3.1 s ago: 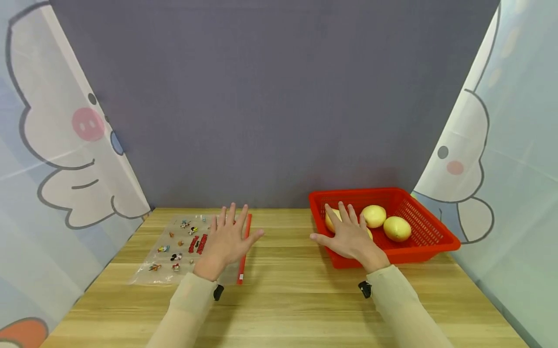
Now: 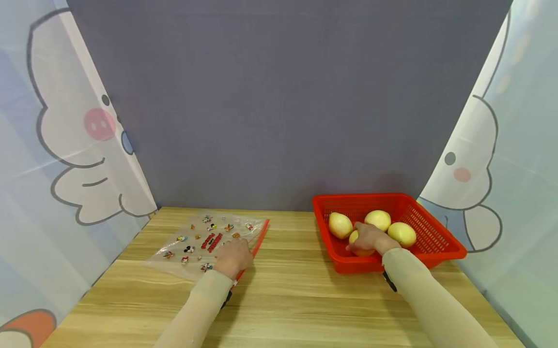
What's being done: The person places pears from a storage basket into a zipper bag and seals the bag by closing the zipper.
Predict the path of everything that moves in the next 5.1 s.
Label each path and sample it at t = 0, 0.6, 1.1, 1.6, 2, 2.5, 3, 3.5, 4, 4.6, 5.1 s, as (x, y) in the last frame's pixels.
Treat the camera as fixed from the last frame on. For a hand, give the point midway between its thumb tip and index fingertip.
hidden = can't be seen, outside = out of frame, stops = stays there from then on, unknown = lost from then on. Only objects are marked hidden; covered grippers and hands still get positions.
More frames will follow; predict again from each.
clear zipper bag with red zip and cartoon print: (209, 247) (215, 246) (218, 243) (217, 243) (220, 240) (220, 239) (225, 237) (232, 237) (240, 238) (247, 238) (258, 236)
yellow pear: (362, 242) (365, 241) (363, 236) (362, 230) (362, 228) (355, 223) (343, 220) (334, 223) (322, 220) stops
left hand: (242, 258) (245, 246) (245, 242) (243, 243) (244, 242) (243, 239) (246, 237) (249, 240) (255, 237) (256, 232) (259, 233)
right hand: (354, 241) (358, 239) (357, 233) (357, 226) (356, 225) (350, 219) (340, 213) (329, 215) (316, 213) (312, 209) (317, 208)

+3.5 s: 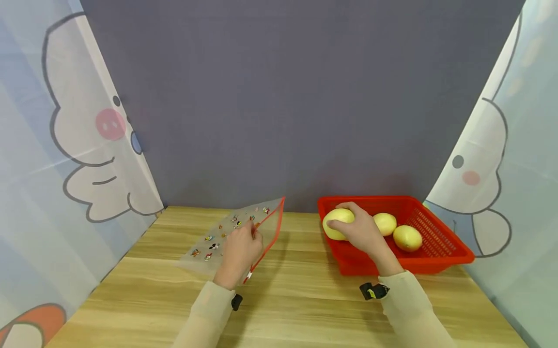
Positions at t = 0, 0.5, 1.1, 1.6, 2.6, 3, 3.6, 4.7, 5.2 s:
clear zipper bag with red zip and cartoon print: (237, 237) (245, 238) (252, 238) (262, 236) (264, 237) (265, 237) (268, 238) (272, 235) (273, 236)
yellow pear: (339, 224) (326, 221) (323, 220) (327, 218) (306, 212) (296, 216) (290, 228) (287, 225) (285, 225)
left hand: (254, 240) (260, 237) (261, 232) (264, 233) (268, 234) (269, 232) (271, 228) (267, 228) (261, 227)
right hand: (334, 217) (321, 214) (318, 210) (322, 209) (302, 202) (290, 208) (280, 224) (301, 223) (305, 221)

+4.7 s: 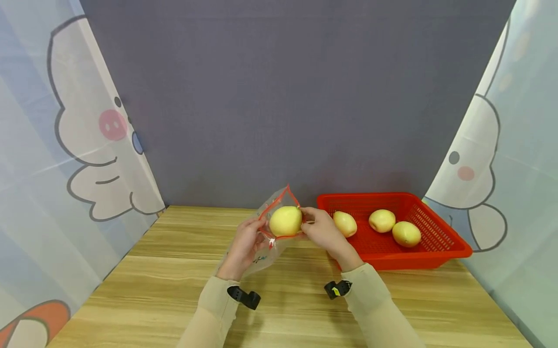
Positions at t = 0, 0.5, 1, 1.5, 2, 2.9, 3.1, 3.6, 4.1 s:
yellow pear: (286, 221) (284, 222) (265, 246) stops
left hand: (266, 224) (261, 224) (242, 215) (252, 216) (259, 219) stops
right hand: (300, 220) (304, 218) (307, 217) (306, 217) (311, 218) (334, 200) (334, 194) (333, 190) (335, 201)

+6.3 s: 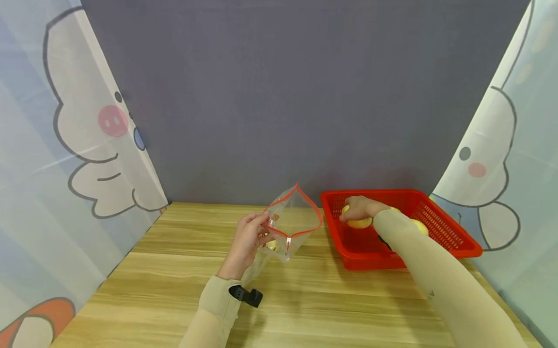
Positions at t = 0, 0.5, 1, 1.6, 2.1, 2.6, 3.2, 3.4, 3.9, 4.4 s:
yellow pear: (269, 244) (267, 244) (267, 245) (268, 245) (267, 245) (268, 245) (268, 246) (268, 246) (265, 246) (260, 253)
yellow pear: (357, 216) (353, 204) (352, 197) (343, 197) (330, 198) (320, 203) (312, 212) (310, 213) (290, 241) (263, 246)
right hand: (346, 214) (343, 204) (342, 196) (335, 196) (322, 194) (310, 199) (302, 207) (300, 211) (297, 215) (295, 216)

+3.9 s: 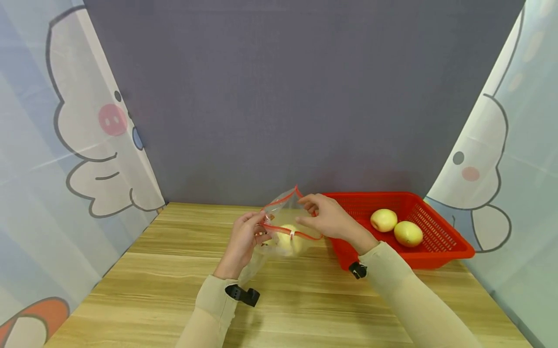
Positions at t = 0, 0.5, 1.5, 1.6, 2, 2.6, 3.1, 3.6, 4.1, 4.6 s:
yellow pear: (264, 245) (259, 251) (249, 266) stops
yellow pear: (289, 239) (264, 244) stops
right hand: (296, 214) (295, 215) (330, 207) (336, 205) (358, 200) (380, 202) (394, 211) (400, 225) (401, 234) unknown

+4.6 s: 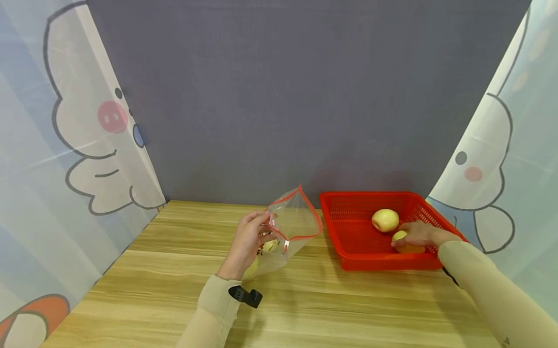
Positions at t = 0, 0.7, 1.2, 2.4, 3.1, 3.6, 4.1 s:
yellow pear: (408, 239) (409, 242) (409, 234) (396, 219) (388, 210) (378, 208) (366, 206)

